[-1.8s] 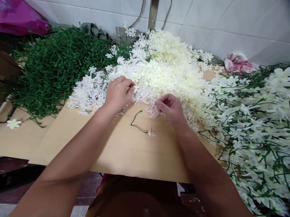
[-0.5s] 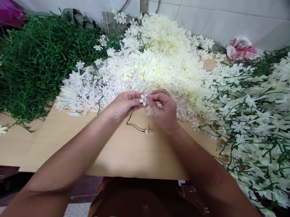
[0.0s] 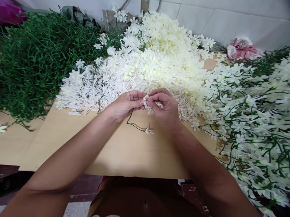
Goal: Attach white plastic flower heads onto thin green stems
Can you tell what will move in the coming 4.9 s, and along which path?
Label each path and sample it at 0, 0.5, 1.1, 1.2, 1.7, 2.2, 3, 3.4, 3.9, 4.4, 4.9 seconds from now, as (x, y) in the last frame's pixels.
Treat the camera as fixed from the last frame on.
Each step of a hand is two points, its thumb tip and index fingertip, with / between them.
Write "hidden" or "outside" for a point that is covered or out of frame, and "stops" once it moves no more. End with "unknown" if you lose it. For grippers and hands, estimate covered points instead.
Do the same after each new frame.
forked green stem with one white flower: (131, 124) (131, 124) (122, 120) (125, 119) (123, 119) (125, 121) (127, 122) (127, 121) stops
left hand: (150, 102)/(145, 97) (140, 106)/(137, 106) (143, 104)/(142, 103) (145, 104)/(142, 102) (146, 106)/(142, 103) (143, 104)/(142, 103) (143, 107)/(140, 108) (143, 103)/(142, 108) (144, 101)/(140, 109) (146, 102)/(139, 107) (151, 103)/(141, 108)
right hand: (146, 101)/(147, 102) (143, 103)/(149, 103) (147, 102)/(149, 102) (147, 101)/(150, 101) (145, 103)/(149, 105) (144, 103)/(148, 103) (142, 104)/(146, 106) (141, 106)/(147, 101) (143, 103)/(150, 105) (141, 105)/(148, 106) (144, 104)/(149, 104)

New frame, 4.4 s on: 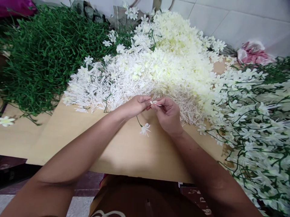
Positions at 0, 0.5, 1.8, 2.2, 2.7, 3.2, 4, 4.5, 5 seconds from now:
white plastic flower head: (153, 104) (155, 103) (157, 106) (156, 105) (156, 105) (159, 104) (157, 106) (156, 110) hidden
left hand: (154, 103)/(147, 108) (160, 105)/(149, 109) (156, 104)/(149, 111) (155, 103)/(149, 110) (155, 103)/(149, 110) (158, 103)/(153, 111) (156, 105)/(152, 112) (156, 109)/(151, 116) (144, 88)/(149, 94)
right hand: (150, 105)/(157, 107) (154, 105)/(157, 105) (153, 109)/(159, 107) (154, 108)/(158, 107) (151, 108)/(158, 107) (158, 106)/(162, 105) (156, 109)/(162, 108) (153, 112)/(159, 110) unknown

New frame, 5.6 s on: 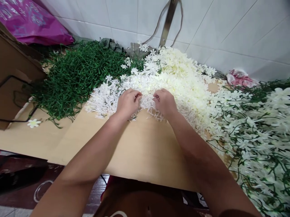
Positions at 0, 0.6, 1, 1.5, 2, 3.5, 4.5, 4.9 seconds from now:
white plastic flower head: hidden hidden (153, 99) (157, 108) (151, 106) (157, 106) (149, 122) (154, 115)
thin forked green stem: hidden hidden hidden hidden hidden hidden (134, 116) (124, 95)
left hand: (138, 97)/(141, 97) (149, 92)/(150, 92) (155, 100)/(152, 101) (160, 109)/(154, 105) (155, 101)/(147, 103) (161, 106)/(153, 106) (132, 118)/(131, 117) (121, 89)/(122, 89)
right hand: (155, 98)/(153, 98) (168, 104)/(170, 103) (166, 103)/(166, 100) (157, 110)/(159, 111) (153, 112)/(152, 114) (158, 109)/(159, 104) (150, 120)/(150, 119) (156, 115)/(155, 114)

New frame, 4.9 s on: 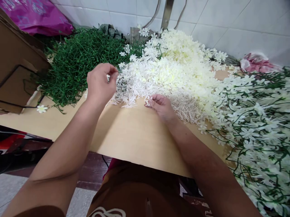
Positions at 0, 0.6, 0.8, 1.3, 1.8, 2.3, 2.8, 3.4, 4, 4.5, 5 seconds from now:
white plastic flower head: (148, 101) (156, 100) (154, 102) (153, 102) (149, 103) (148, 103) (150, 101) (150, 103) (149, 106) stops
thin forked green stem: (119, 81) (136, 114) (137, 116) (139, 114) (140, 113) (139, 112) (139, 114) (138, 114) (140, 115) (141, 116) (138, 120)
left hand: (115, 75)/(116, 74) (154, 104)/(147, 105) (152, 105)/(147, 106) (152, 103)/(147, 105) (153, 106)/(146, 105) (153, 106)/(146, 105) (155, 103)/(148, 107) (153, 102)/(147, 109) (151, 104)/(146, 109) (152, 102)/(146, 109) (152, 103)/(144, 112)
right hand: (149, 100)/(150, 101) (157, 98)/(159, 101) (154, 100)/(157, 103) (152, 100)/(155, 103) (148, 101)/(152, 103) (148, 102)/(152, 104) (149, 100)/(150, 102) (149, 104)/(152, 105) (146, 108)/(153, 107) (145, 106)/(151, 107) (145, 106)/(153, 109)

